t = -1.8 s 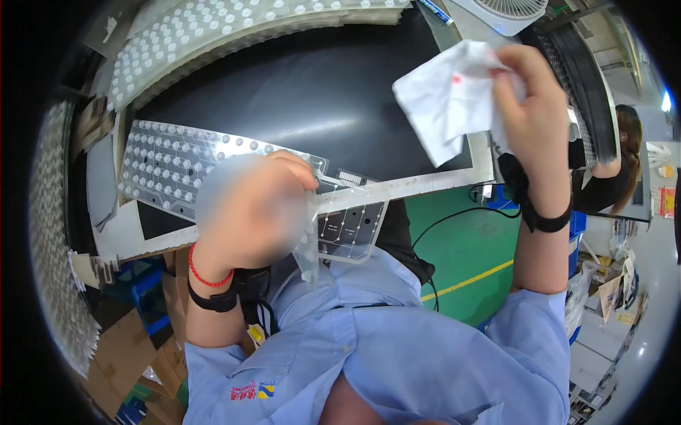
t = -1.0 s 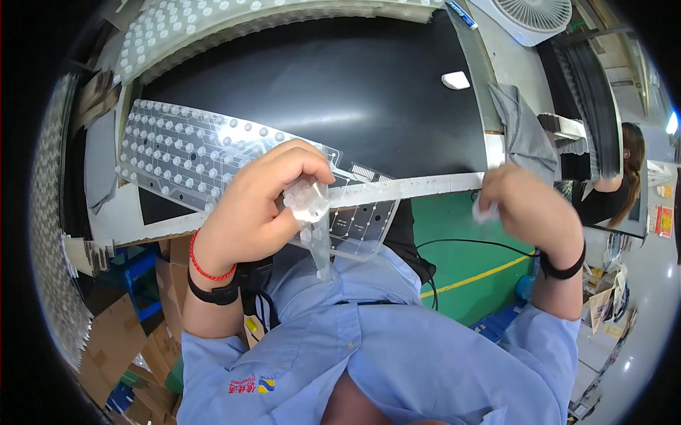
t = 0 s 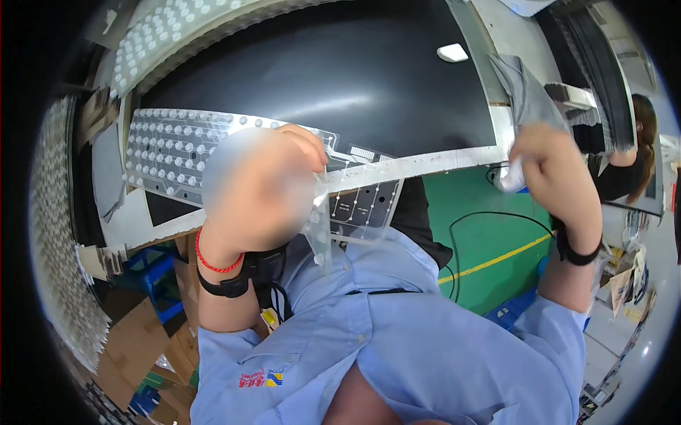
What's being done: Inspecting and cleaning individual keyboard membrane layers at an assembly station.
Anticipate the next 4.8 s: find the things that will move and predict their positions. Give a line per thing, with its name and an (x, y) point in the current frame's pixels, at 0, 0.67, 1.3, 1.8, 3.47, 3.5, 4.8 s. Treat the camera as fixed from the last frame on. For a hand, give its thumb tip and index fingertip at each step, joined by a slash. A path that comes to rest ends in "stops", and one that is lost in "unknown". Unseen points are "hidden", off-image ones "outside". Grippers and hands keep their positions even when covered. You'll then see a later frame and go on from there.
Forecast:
white cleaning cloth with red stain: (512, 175) (498, 101) (495, 95) stops
clear keyboard membrane sheet: (208, 154) (232, 161) (222, 151) outside hidden hidden hidden
clear keyboard membrane sheet: (186, 19) (186, 19) (186, 19) hidden (213, 127) (219, 125) (265, 126)
left hand: (309, 187)/(315, 172) (293, 184)/(312, 132) (283, 181)/(299, 162) (240, 212)/(215, 226) (310, 206)/(316, 181) (313, 196)/(319, 166) (345, 146)/(355, 129)
right hand: (526, 162)/(514, 158) (507, 131)/(510, 98) (390, 218)/(379, 180) outside (349, 182)/(342, 153) (349, 189)/(342, 158) (452, 157)/(438, 151)

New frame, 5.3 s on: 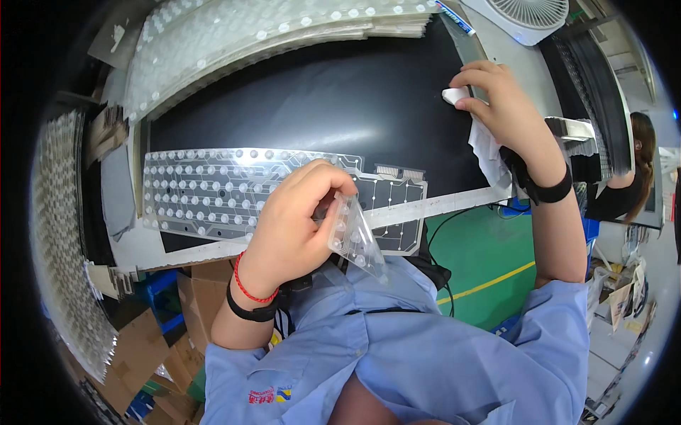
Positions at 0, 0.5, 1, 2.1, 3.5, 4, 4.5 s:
small white eraser: (454, 97) (370, 170) (395, 174) (402, 178) (399, 188) (419, 176) (379, 180)
clear keyboard membrane sheet: (271, 186) (264, 191) (263, 194) (270, 194) (274, 199) (266, 199) (254, 199)
left hand: (335, 202)/(345, 193) (339, 202)/(346, 194) (344, 216)/(343, 197) (349, 218)/(347, 197) (338, 219)/(343, 197) (341, 219)/(346, 195) (344, 219)/(351, 198)
right hand: (463, 94)/(457, 78) (394, 185)/(378, 169) (418, 190)/(405, 179) (427, 192)/(417, 183) (418, 205)/(408, 189) (439, 184)/(425, 171) (403, 192)/(387, 179)

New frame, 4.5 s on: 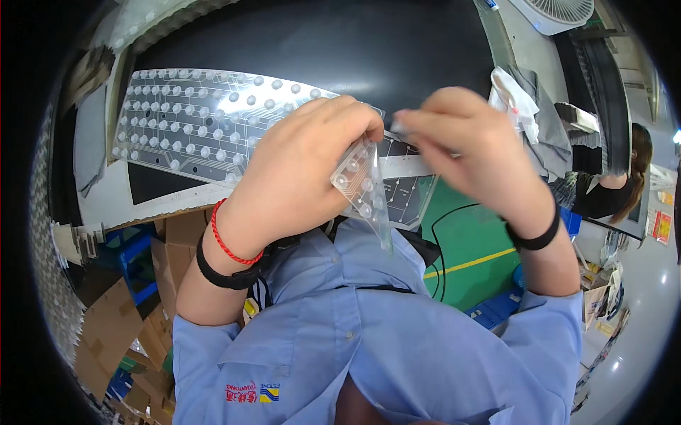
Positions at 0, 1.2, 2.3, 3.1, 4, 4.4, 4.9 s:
white cleaning cloth with red stain: (514, 102) (443, 70) (391, 143) (451, 122) (551, 112) (523, 94) (523, 94)
small white eraser: (399, 125) (478, 41) stops
clear keyboard membrane sheet: (253, 122) (260, 121) (258, 125) (268, 125) (263, 129) (303, 107) (393, 110)
left hand: (354, 165)/(368, 139) (349, 182)/(350, 159) (348, 176)/(351, 153) (343, 174)/(345, 155) (338, 159)/(348, 137) (316, 160)/(340, 125) (314, 288)/(326, 298)
right hand: (424, 142)/(410, 124) (481, 92)/(454, 63) (422, 173)/(397, 150) (485, 146)/(459, 118) (558, 134)/(557, 109) (444, 190)/(434, 175) (532, 91)/(525, 88)

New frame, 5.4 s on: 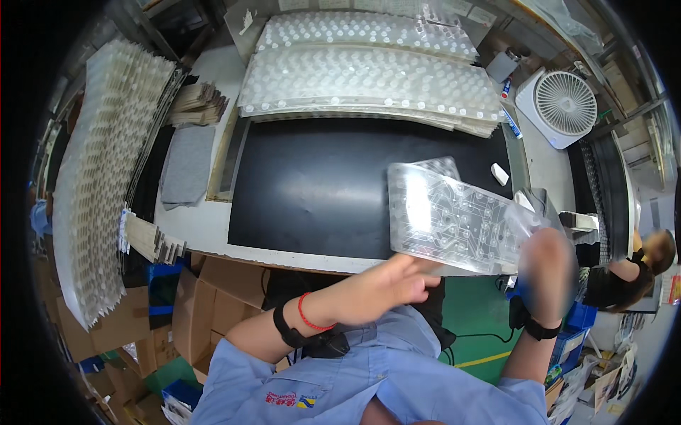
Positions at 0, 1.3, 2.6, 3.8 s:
clear keyboard membrane sheet: (452, 218) (375, 29) stops
left hand: (425, 292)/(435, 256) (257, 189)/(263, 169) (280, 197)/(287, 186) (280, 194)/(286, 188)
right hand: (535, 238)/(531, 233) (486, 30)/(480, 23) (487, 89)/(502, 70) (480, 70)/(478, 64)

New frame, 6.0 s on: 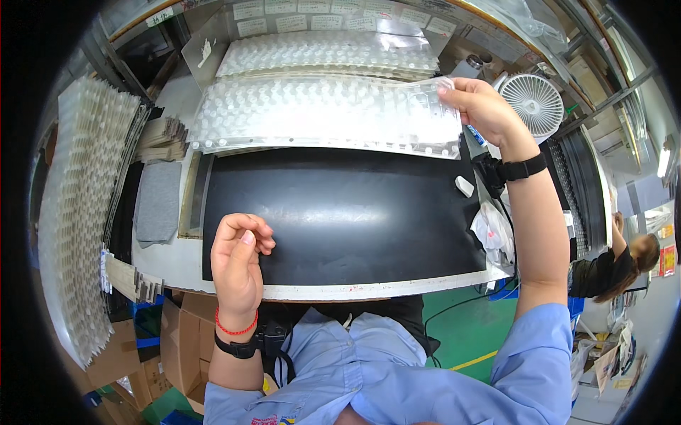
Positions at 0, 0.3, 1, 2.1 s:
clear keyboard membrane sheet: (330, 112) (336, 98) (307, 236) (315, 251)
right hand: (439, 94)/(432, 94) (469, 92)/(459, 81) (430, 278)/(448, 239) (431, 262)/(430, 235)

